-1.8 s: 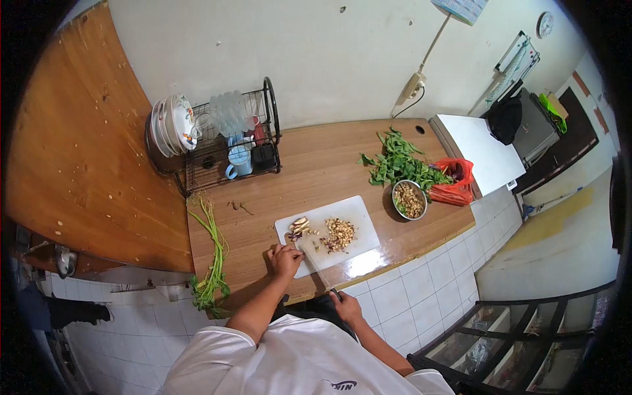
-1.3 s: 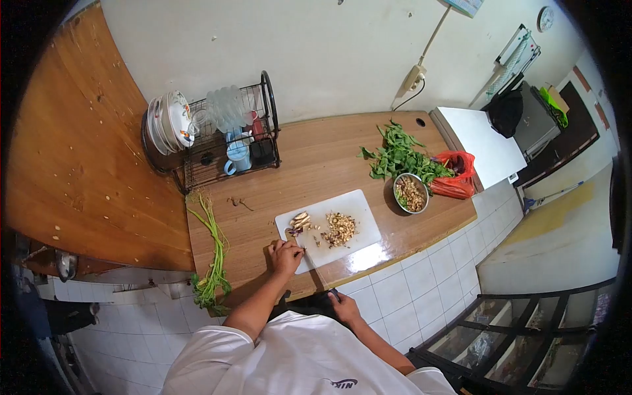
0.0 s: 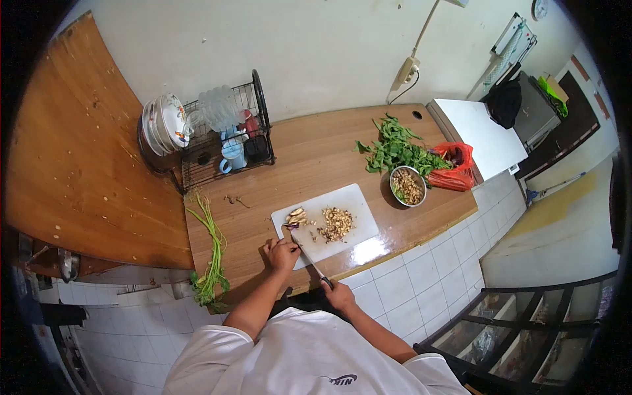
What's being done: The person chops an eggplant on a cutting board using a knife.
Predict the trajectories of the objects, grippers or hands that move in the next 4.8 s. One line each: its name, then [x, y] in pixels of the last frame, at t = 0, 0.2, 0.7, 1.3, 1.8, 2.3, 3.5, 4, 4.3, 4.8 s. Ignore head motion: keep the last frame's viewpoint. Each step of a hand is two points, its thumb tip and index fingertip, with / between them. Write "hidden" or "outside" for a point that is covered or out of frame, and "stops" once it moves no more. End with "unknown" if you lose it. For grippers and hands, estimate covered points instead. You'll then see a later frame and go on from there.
kitchen knife with black handle: [312, 263] [323, 266] [337, 267] [319, 266] [328, 253] [337, 272] [332, 266] [339, 268] [334, 263] [332, 268]
left hand: [299, 250]/[296, 247] [299, 249]/[298, 247] [323, 245]/[320, 242] [304, 236]/[302, 234] [287, 250]/[284, 249] [312, 224]/[310, 221] [301, 232]/[299, 225] [305, 228]/[306, 222] [308, 241]/[307, 237] [307, 248]/[305, 245]
right hand: [323, 283]/[329, 286] [333, 286]/[340, 292] [346, 288]/[355, 292] [329, 287]/[336, 290] [333, 274]/[339, 279] [344, 300]/[347, 307] [337, 287]/[342, 292] [344, 288]/[346, 293] [345, 284]/[346, 289] [343, 282]/[345, 288]

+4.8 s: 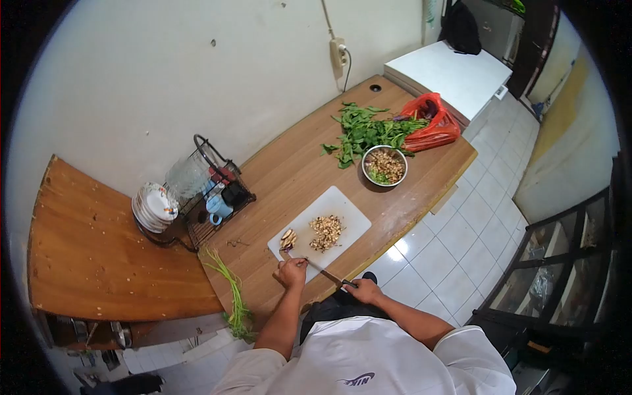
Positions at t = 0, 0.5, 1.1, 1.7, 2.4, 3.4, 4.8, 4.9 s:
kitchen knife with black handle: [331, 275] [335, 267] stops
right hand: [344, 286]/[352, 289] [350, 276]/[358, 277] [352, 273]/[359, 274] [353, 272]/[359, 272] [351, 274]/[359, 277] [348, 274]/[359, 276] stops

